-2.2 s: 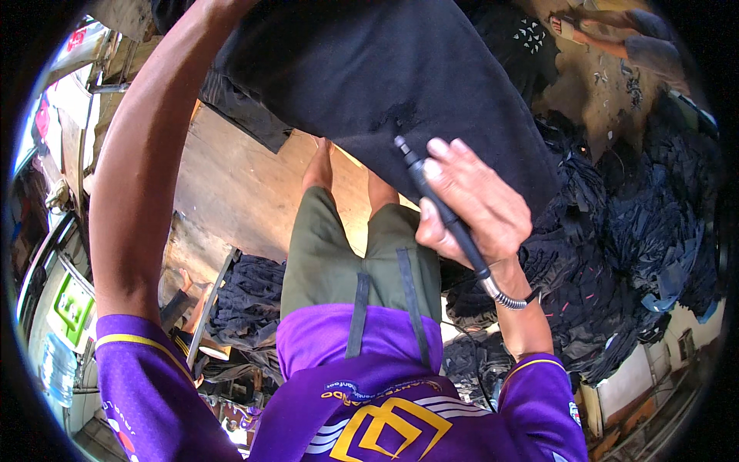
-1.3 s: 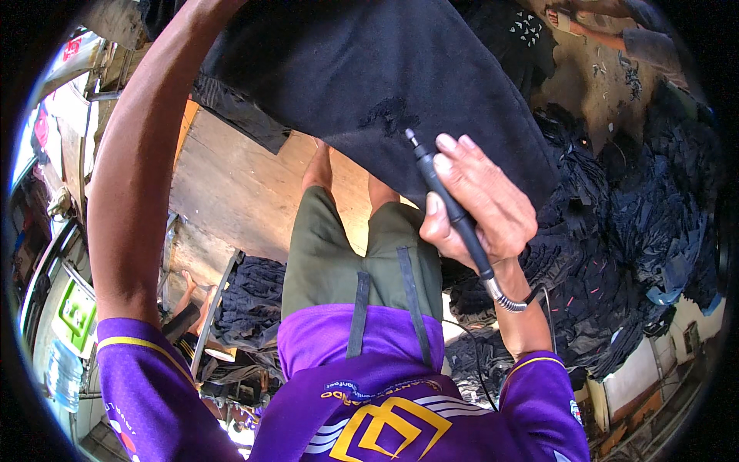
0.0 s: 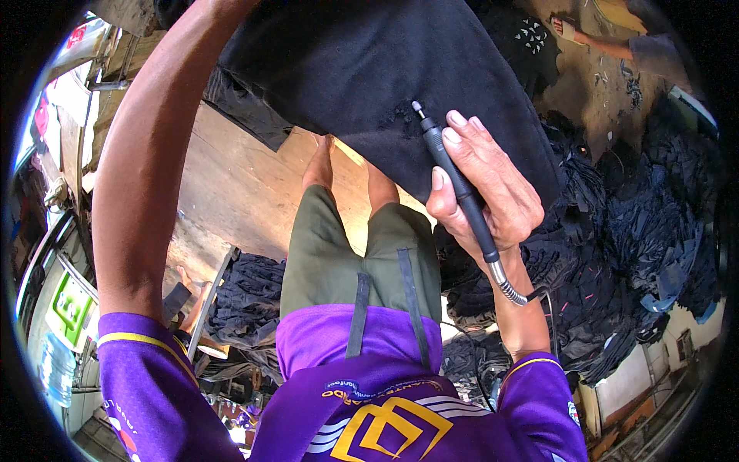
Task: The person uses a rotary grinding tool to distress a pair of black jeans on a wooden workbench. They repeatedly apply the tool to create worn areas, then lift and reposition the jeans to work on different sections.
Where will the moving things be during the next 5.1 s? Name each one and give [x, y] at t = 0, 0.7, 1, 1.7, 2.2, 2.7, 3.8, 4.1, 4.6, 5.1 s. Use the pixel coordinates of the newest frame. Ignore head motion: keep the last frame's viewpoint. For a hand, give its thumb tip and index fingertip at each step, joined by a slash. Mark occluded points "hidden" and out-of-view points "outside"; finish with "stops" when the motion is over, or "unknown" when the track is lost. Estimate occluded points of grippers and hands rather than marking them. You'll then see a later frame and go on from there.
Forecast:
black pen-shaped rotary grinding tool: [460, 185] [460, 199] [469, 198] [475, 205] [479, 209] [478, 220] [576, 264] [668, 275] [480, 144] [431, 133]
black jeans: [393, 83] [400, 88] [402, 90] [407, 93] [411, 95] [413, 96] [471, 136] [587, 195] [414, 113] [330, 58]
left hand: outside outside outside outside outside outside [259, 11]/outside [517, 141]/[459, 101] outside outside
right hand: [436, 164]/[442, 135] [443, 174]/[447, 147] [447, 180]/[453, 150] [455, 188]/[460, 158] [464, 188]/[473, 156] [465, 199]/[472, 169] [573, 243]/[586, 246] [678, 251]/[681, 263] [452, 150]/[481, 134] [357, 145]/[417, 101]

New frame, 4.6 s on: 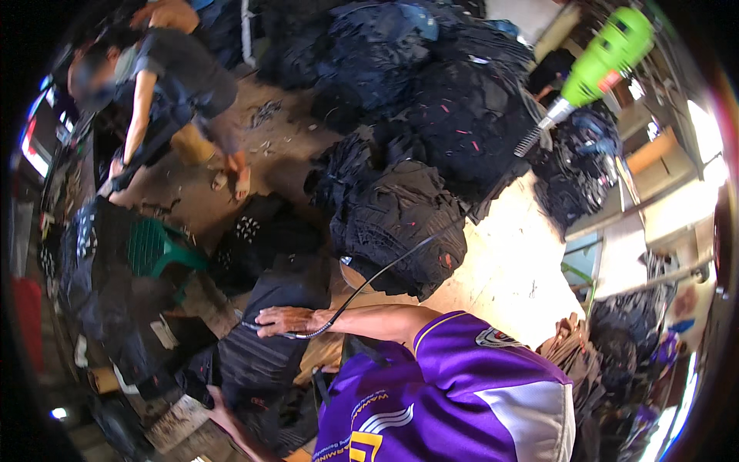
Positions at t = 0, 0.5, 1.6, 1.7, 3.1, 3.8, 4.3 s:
black pen-shaped rotary grinding tool: [268, 329] [267, 347] [265, 368] [265, 369] [256, 364] [254, 360] [261, 362]
black jeans: [268, 346] [245, 374] [252, 375] [252, 375] [254, 374] stops
left hand: [213, 385]/[198, 390] [214, 402]/[218, 394] [190, 394]/[186, 409] stops
right hand: [274, 338]/[262, 332] [279, 368]/[255, 352] [263, 372]/[253, 377] [262, 372]/[253, 377] [255, 368]/[244, 370] stops

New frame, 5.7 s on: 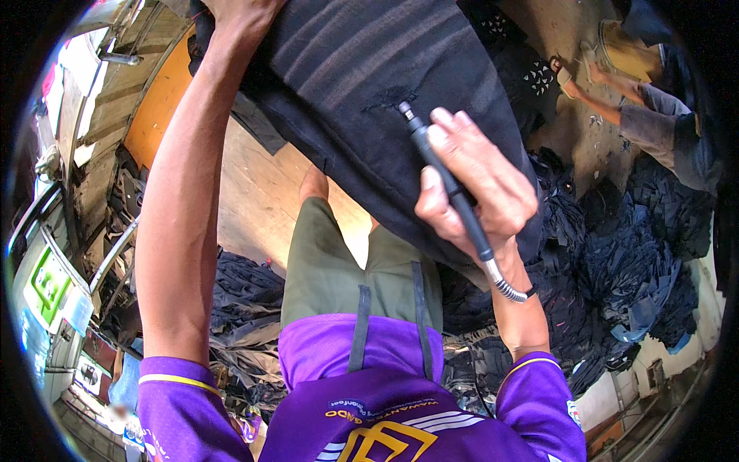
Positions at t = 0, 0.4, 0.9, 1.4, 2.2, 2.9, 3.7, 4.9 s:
black pen-shaped rotary grinding tool: [451, 188] [462, 196] [464, 191] [447, 180] [462, 182] [445, 191] [454, 207] [522, 214]
black jeans: [383, 104] [384, 105] [383, 105] [381, 104] [380, 108] [380, 105] [385, 108] [358, 92]
right hand: [437, 161]/[439, 127] [446, 175]/[448, 141] [447, 169]/[450, 134] [431, 154]/[434, 122] [444, 157]/[448, 124] [431, 169]/[429, 139] [439, 187]/[440, 159] [504, 195]/[518, 169]

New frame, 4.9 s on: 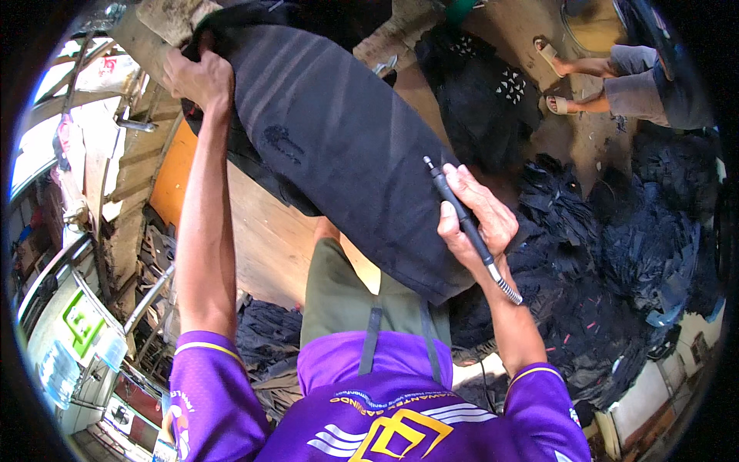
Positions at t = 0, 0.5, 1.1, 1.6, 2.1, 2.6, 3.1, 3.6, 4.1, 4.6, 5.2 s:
black pen-shaped rotary grinding tool: [460, 213] [443, 215] [450, 226] [458, 218] [459, 227] [466, 237] [518, 254] [594, 410] [515, 342] [522, 387] [459, 407]
black jeans: [335, 144] [344, 152] [338, 157] [334, 159] [333, 160] [331, 163] [341, 133] [506, 258] [365, 229] [268, 158] [239, 133]
left hand: [207, 35]/[183, 43] [200, 48]/[179, 45] [197, 47]/[175, 53] [198, 47]/[172, 52] [198, 45]/[172, 52] [199, 44]/[175, 49] [213, 48]/[214, 46] [475, 279]/[470, 258] [289, 193]/[287, 194] [266, 251]/[261, 244] [145, 137]/[124, 131]
right hand: [441, 201]/[444, 177] [430, 198]/[427, 175] [439, 213]/[436, 187] [446, 204]/[448, 179] [448, 212]/[449, 187] [456, 223]/[457, 198] [532, 228]/[531, 208] [621, 403]/[628, 393] [525, 329]/[530, 315] [536, 382]/[546, 357] [473, 399]/[483, 372]

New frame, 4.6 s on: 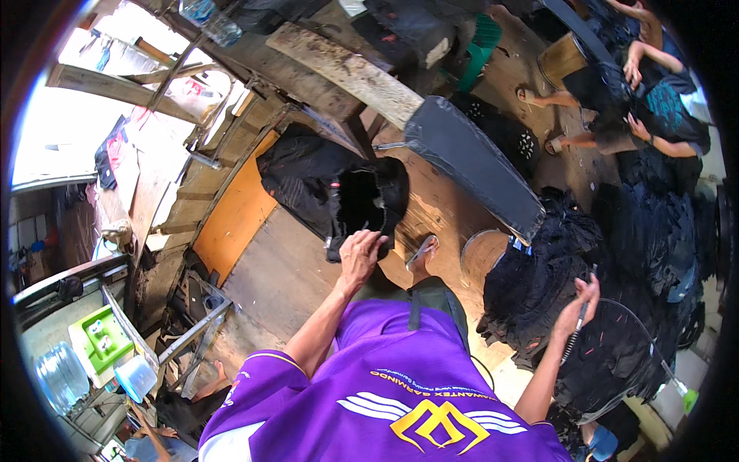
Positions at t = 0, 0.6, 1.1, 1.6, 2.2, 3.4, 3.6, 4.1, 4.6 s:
black pen-shaped rotary grinding tool: [587, 300] [552, 324] [554, 352] [559, 326] [554, 306] [526, 185] [518, 168] [522, 171] [501, 167]
black jeans: [346, 196] [314, 177] stops
black jeans: [537, 289] [537, 289] [537, 289] [537, 289] [573, 290] [463, 160] [461, 158] [470, 155] [458, 164]
left hand: [385, 239]/[379, 235] [238, 159]/[213, 150] [346, 270]/[350, 260] [509, 267]/[509, 259] [543, 224]/[559, 231] [438, 140]/[414, 124] [437, 122]/[433, 108] [477, 140]/[461, 94] [461, 122]/[444, 101]
right hand: [594, 286]/[592, 274] [561, 303]/[558, 291] [566, 336]/[563, 331] [553, 306]/[569, 310] [544, 294]/[565, 291] [503, 169]/[529, 165] [493, 156]/[520, 149] [510, 153]/[509, 144] [489, 159]/[490, 147]

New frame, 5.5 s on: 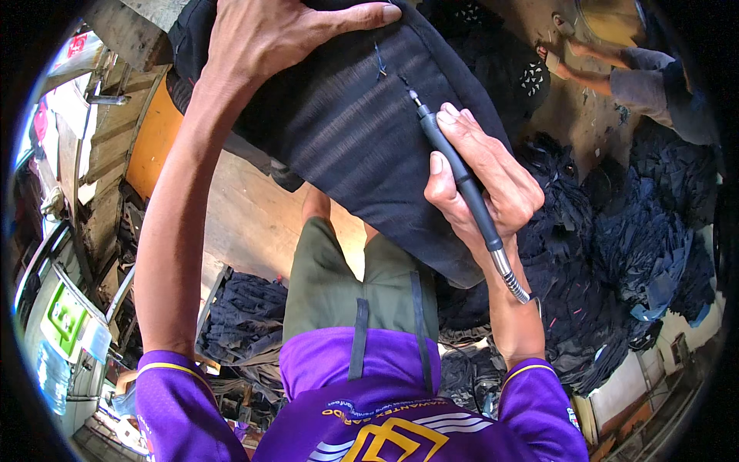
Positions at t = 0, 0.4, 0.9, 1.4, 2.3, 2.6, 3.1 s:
black pen-shaped rotary grinding tool: [460, 173] [467, 186] [453, 176] [461, 192] [467, 275] [449, 260] [436, 267]
black jeans: [358, 133] [358, 133] [361, 132] [361, 134] [373, 116] [369, 111] [373, 117]
left hand: [388, 19]/outside [389, 19]/outside [389, 21]/outside [390, 19]/outside outside outside outside
right hand: [444, 149]/[447, 115] [453, 162]/[455, 125] [441, 155]/[440, 120] [448, 170]/[448, 133] [450, 256]/[455, 232] [432, 241]/[435, 220] [428, 242]/[431, 223]

